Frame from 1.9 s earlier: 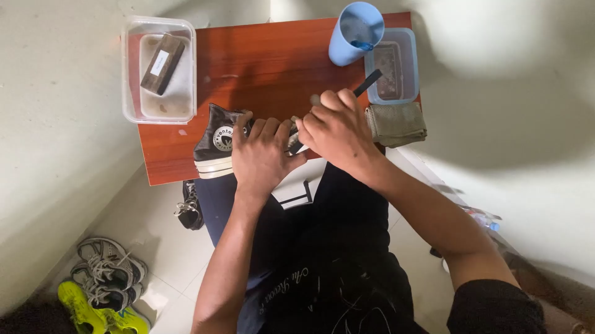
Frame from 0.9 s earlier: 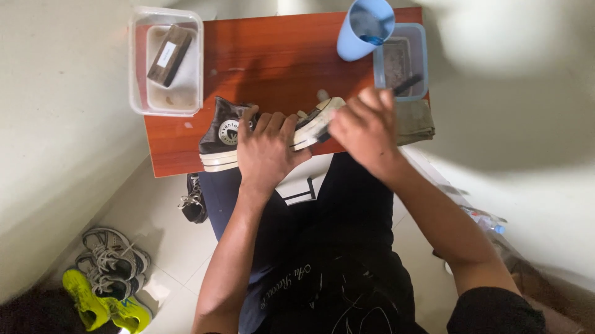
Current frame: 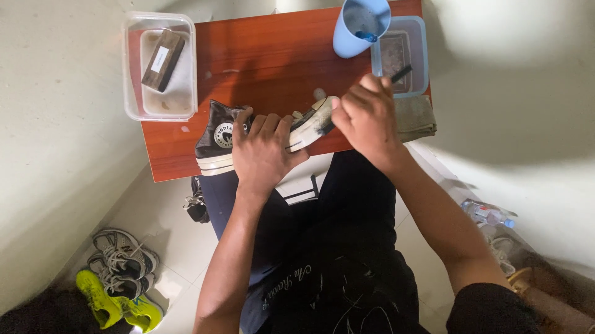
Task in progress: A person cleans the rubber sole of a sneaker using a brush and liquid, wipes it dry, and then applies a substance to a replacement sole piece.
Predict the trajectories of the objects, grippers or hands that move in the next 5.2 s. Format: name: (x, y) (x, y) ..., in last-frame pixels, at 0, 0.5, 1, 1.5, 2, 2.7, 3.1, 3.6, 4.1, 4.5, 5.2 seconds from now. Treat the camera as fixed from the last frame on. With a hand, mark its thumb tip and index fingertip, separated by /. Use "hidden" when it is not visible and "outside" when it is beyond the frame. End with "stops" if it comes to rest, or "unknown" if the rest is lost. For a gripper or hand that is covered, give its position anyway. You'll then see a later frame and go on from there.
black high-top sneaker with white sole: (263, 139) (263, 141) (264, 140) (270, 127) (277, 119) (275, 126) (272, 133) stops
black long-handled brush: (364, 98) (360, 99) (381, 107) (399, 101) (419, 19) (415, 16) (418, 81) (364, 86) (372, 77) (371, 82) (377, 91)
left hand: (313, 140)/(288, 121) (312, 141)/(287, 122) (309, 140)/(288, 120) (320, 126)/(296, 101) (346, 104)/(330, 75) (302, 145)/(299, 98) (303, 148)/(298, 107) (300, 150)/(299, 109) (304, 151)/(298, 111) (306, 150)/(297, 113) (306, 146)/(295, 111)
right hand: (332, 95)/(347, 113) (327, 97)/(340, 114) (355, 84)/(373, 112) (387, 106)/(387, 93) (412, 19)/(405, 11) (407, 6)/outside (400, 65)/(411, 89) (338, 93)/(355, 104) (341, 76)/(356, 95) (337, 83)/(353, 97) (352, 82)/(365, 107)

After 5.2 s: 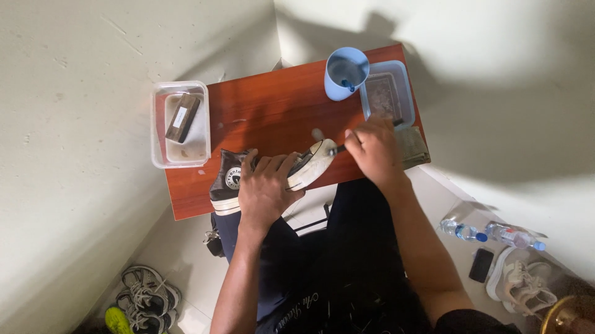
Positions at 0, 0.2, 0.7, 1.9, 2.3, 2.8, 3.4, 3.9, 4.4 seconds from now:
black long-handled brush: (366, 136) (363, 141) (368, 137) (346, 134) (347, 141) (353, 144) (367, 140) (361, 137) (341, 138)
left hand: (306, 188)/(294, 158) (308, 187)/(292, 156) (308, 185)/(291, 156) (313, 185)/(296, 156) (315, 183)/(294, 156) stops
right hand: (343, 131)/(357, 151) (340, 133)/(354, 152) (343, 130)/(357, 148) (313, 137)/(333, 147) (315, 143)/(333, 152) (321, 147)/(340, 154) (339, 136)/(353, 147) (327, 134)/(344, 145) (304, 139)/(318, 143)

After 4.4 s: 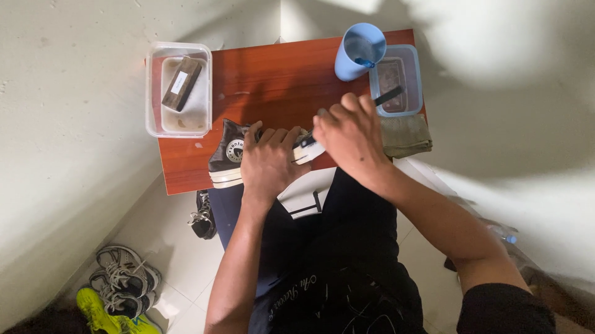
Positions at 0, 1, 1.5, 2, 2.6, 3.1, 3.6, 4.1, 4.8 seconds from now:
black long-handled brush: (351, 117) (350, 132) (354, 132) (367, 117) (362, 108) (389, 119) (423, 44) (385, 38) (387, 31)
left hand: (317, 159)/(296, 131) (313, 165)/(294, 132) (317, 161)/(294, 133) (316, 162)/(295, 135) (315, 161)/(296, 135) (327, 158)/(303, 126) (385, 137)/(374, 115) (407, 161)/(409, 140) (396, 166)/(400, 143)
right hand: (314, 114)/(327, 121) (315, 131)/(329, 142) (322, 130)/(336, 141) (341, 107)/(352, 129) (333, 99)/(353, 122) (369, 124)/(379, 115) (421, 45)/(412, 35) (376, 40)/(375, 44) (427, 117)/(437, 119)

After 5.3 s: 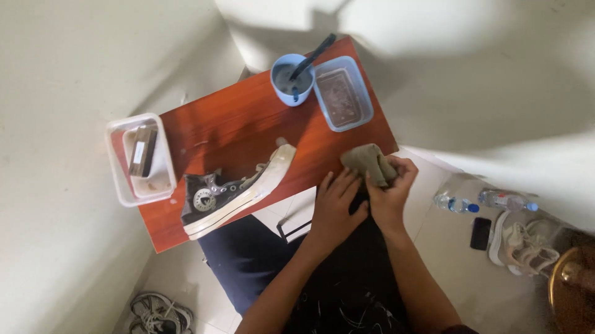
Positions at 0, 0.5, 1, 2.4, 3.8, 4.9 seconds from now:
black high-top sneaker with white sole: (237, 196) (237, 196) (234, 200) (232, 204) (218, 207) (218, 207)
folded grey-green cloth: (369, 164) (309, 196) (238, 208) (277, 180) (318, 172) (282, 191)
left hand: (368, 201)/(362, 178) (278, 246)/(279, 242) (207, 214)/(207, 202) (214, 216)/(216, 211) (256, 219)/(252, 208) (232, 209)/(266, 202)
right hand: (364, 171)/(395, 160) (310, 196)/(319, 174) (236, 204)/(237, 185) (276, 172)/(279, 151) (332, 177)/(341, 154) (329, 175)/(325, 163)

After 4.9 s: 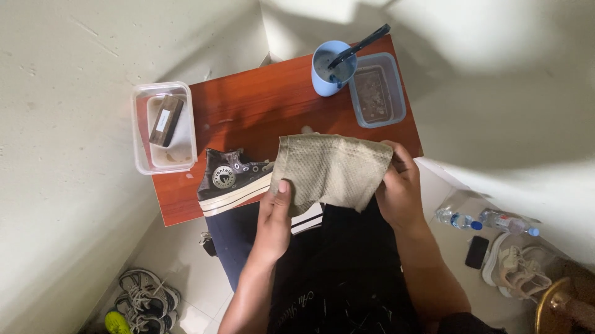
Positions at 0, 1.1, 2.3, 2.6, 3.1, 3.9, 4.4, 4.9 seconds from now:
folded grey-green cloth: (331, 171) (355, 166) (349, 195) (347, 176) (343, 147) (314, 204) (329, 146) (319, 156)
left hand: (279, 182)/(310, 181) (306, 188)/(294, 154) (339, 211)/(333, 187) (343, 191)/(332, 175) (287, 187)/(277, 158) (286, 189)/(280, 158) (283, 190)/(286, 167) (280, 188)/(284, 162)
right hand: (377, 161)/(373, 149) (378, 170)/(384, 131) (353, 198)/(351, 185) (355, 211)/(357, 136) (337, 149)/(355, 137) (311, 208)/(312, 191) (342, 157)/(328, 133) (340, 163)/(309, 148)

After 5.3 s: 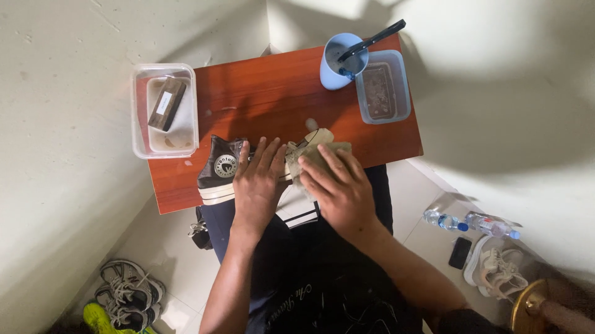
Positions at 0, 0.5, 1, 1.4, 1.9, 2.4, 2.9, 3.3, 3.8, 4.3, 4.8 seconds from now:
folded grey-green cloth: (317, 165) (312, 201) (302, 175) (306, 186) (304, 185) (323, 161) (312, 150) (312, 146) (326, 137) (322, 142) (381, 150)
left hand: (284, 182)/(284, 147) (290, 175)/(281, 144) (286, 176)/(278, 143) (289, 175)/(279, 145) (285, 183)/(282, 150) (283, 181)/(285, 154) (282, 178)/(281, 150) (285, 180)/(284, 149) (288, 177)/(283, 147) (289, 173)/(281, 145) (314, 167)/(303, 146)
right hand: (314, 177)/(303, 174) (320, 198)/(308, 200) (308, 176)/(304, 153) (326, 192)/(301, 172) (319, 190)/(303, 167) (332, 161)/(317, 162) (314, 165)/(297, 163) (308, 169)/(294, 165) (330, 144)/(318, 138) (315, 157)/(304, 157) (386, 152)/(398, 139)

